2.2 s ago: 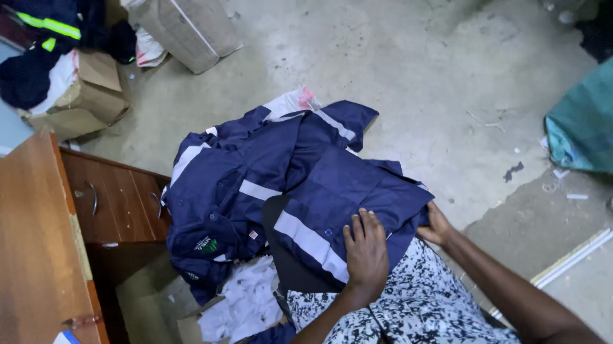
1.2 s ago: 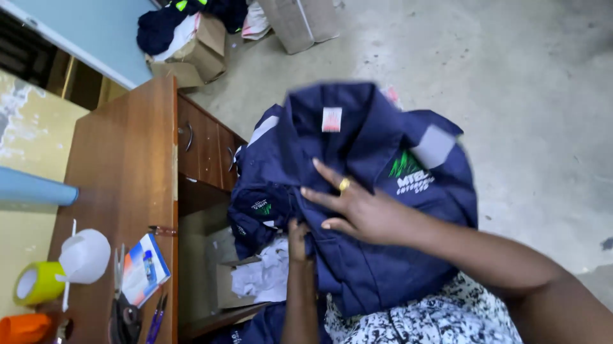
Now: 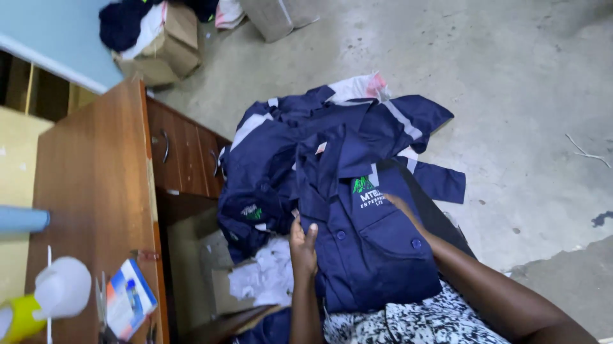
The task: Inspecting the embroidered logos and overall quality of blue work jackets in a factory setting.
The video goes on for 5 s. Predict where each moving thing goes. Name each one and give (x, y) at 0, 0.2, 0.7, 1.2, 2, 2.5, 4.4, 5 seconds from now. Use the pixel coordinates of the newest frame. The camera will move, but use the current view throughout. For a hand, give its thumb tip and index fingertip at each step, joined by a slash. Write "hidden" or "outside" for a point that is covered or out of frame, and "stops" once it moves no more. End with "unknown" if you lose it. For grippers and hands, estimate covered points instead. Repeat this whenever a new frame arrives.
navy work jacket with logo: (369, 229) (364, 230) (346, 236) (349, 241) (323, 243) (341, 262) hidden hidden
navy work jacket with logo: (278, 153) (278, 153) (278, 153) (278, 153) (278, 153) (278, 153) (278, 153) (297, 155)
left hand: (313, 225)/(303, 211) (311, 234)/(305, 222) (331, 258)/(311, 248) (310, 254)/(332, 239) (327, 325)/(328, 310) (313, 281)/(309, 299) unknown
right hand: (399, 188)/(398, 187) (417, 182)/(405, 197) (400, 235)/(421, 243) (402, 202)/(409, 212) (436, 284)/(421, 267) (418, 287)/(434, 293) outside (343, 228)/(341, 232)

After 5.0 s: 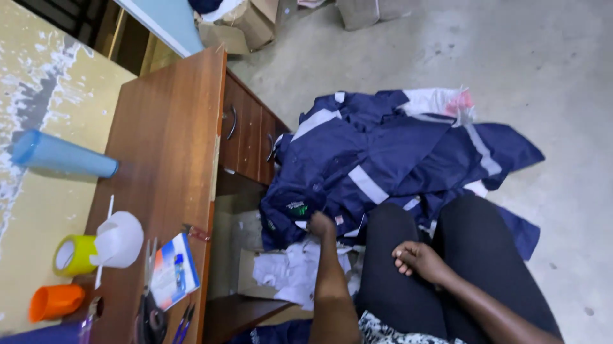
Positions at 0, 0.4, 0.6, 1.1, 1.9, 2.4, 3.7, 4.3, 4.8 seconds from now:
navy work jacket with logo: (369, 162) (386, 174) (420, 214) (451, 236) (442, 281) (421, 244) (430, 283) stops
purple thread snips: (184, 325) (184, 325) (184, 325) (184, 325) (184, 325) (184, 325) outside stops
left hand: (315, 206)/(314, 208) (342, 191)/(344, 200) (478, 279)/(474, 268) (381, 278)/(384, 241) outside/(414, 328) (241, 299)/(236, 298) outside stops
right hand: (396, 250)/(392, 253) (378, 267)/(390, 220) (430, 278)/(441, 237) (482, 310)/(477, 286) outside/(516, 308) (529, 294)/(510, 274) (493, 337)/(467, 323) (497, 342)/(471, 325) (498, 341)/(471, 328)

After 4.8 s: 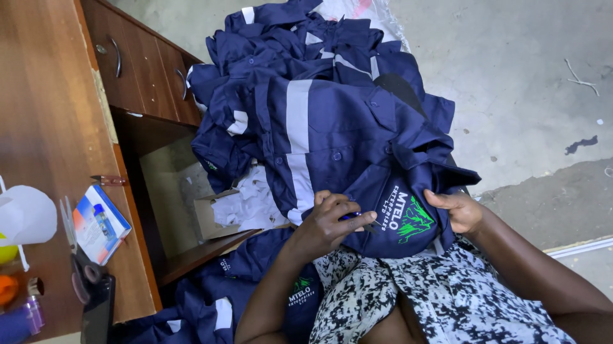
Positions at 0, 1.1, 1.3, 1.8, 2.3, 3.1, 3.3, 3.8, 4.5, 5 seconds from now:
purple thread snips: (355, 217) (351, 227) stops

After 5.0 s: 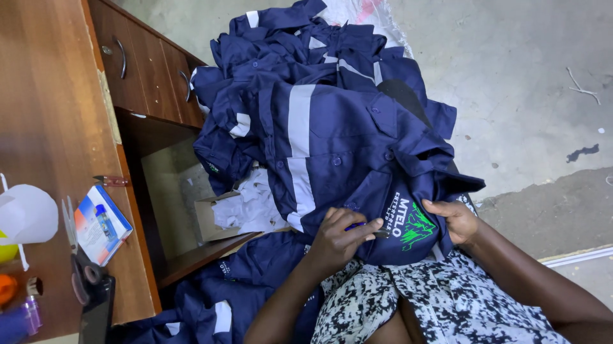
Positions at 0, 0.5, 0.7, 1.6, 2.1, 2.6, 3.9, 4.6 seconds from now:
navy work jacket with logo: (351, 162) (351, 162) (351, 163) (354, 164) (353, 164) (346, 160) (359, 184) (352, 176)
purple thread snips: (358, 226) (359, 227) (360, 226) (367, 224) (364, 224) (379, 207) (314, 175) (348, 228)
left hand: (373, 236)/(382, 222) (369, 231)/(377, 221) (368, 230)/(376, 220) (376, 232)/(386, 216) (371, 227)/(378, 217) (390, 220)/(379, 185) (322, 162)/(315, 145) (373, 231)/(366, 199)
right hand: (424, 209)/(405, 206) (423, 210)/(406, 207) (423, 210)/(407, 207) (422, 223)/(409, 205) (420, 218)/(409, 202) (383, 156)/(371, 126) (399, 188)/(390, 197) (400, 181)/(390, 181)

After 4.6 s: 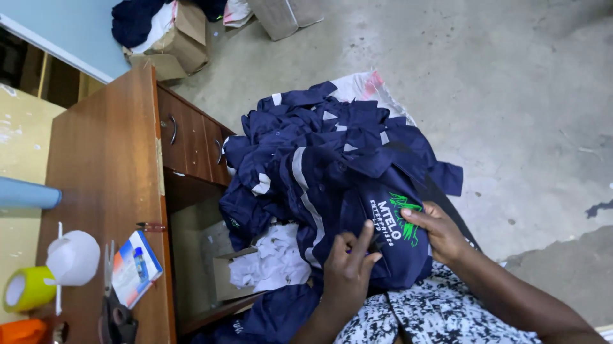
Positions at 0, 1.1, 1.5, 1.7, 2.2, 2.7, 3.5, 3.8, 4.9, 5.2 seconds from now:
purple thread snips: (356, 250) (368, 248) (367, 245) (367, 245) (366, 245) (366, 243) (367, 246) (367, 246) (373, 254) (376, 249)
left hand: (378, 253)/(369, 223) (375, 244)/(374, 231) (375, 244)/(373, 231) (375, 245)/(372, 229) (374, 247)/(371, 228) (373, 244)/(373, 231) (373, 244)/(373, 232) (374, 246)/(371, 231) (383, 259)/(380, 235) (382, 253)/(377, 236)
right hand: (401, 212)/(392, 213) (398, 221)/(392, 220) (396, 225)/(397, 229) (398, 226)/(397, 229) (399, 227)/(399, 229) (398, 229)/(399, 230) (399, 233)/(401, 234) (399, 231)/(398, 233) (398, 224)/(400, 230) (394, 223)/(393, 225)

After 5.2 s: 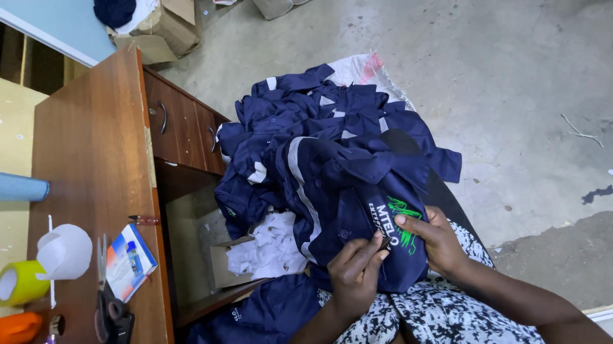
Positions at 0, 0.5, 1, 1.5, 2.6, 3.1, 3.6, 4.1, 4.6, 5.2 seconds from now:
purple thread snips: (377, 247) (377, 248) (377, 250) (373, 252) (363, 245) (365, 243) stops
left hand: (383, 250)/(379, 233) (382, 249)/(377, 233) (385, 250)/(381, 229) (383, 250)/(382, 227) (374, 240)/(369, 221) (371, 243)/(367, 223) (376, 241)/(367, 224) (372, 235)/(369, 225) (372, 239)/(368, 221) (375, 238)/(371, 218)
right hand: (396, 218)/(395, 220) (396, 222)/(403, 229) (405, 222)/(410, 233) (407, 220)/(415, 236) (404, 225)/(399, 226) (407, 218)/(395, 210) (403, 222)/(393, 213) (405, 222)/(394, 208) (407, 225)/(398, 214) (408, 225)/(402, 219)

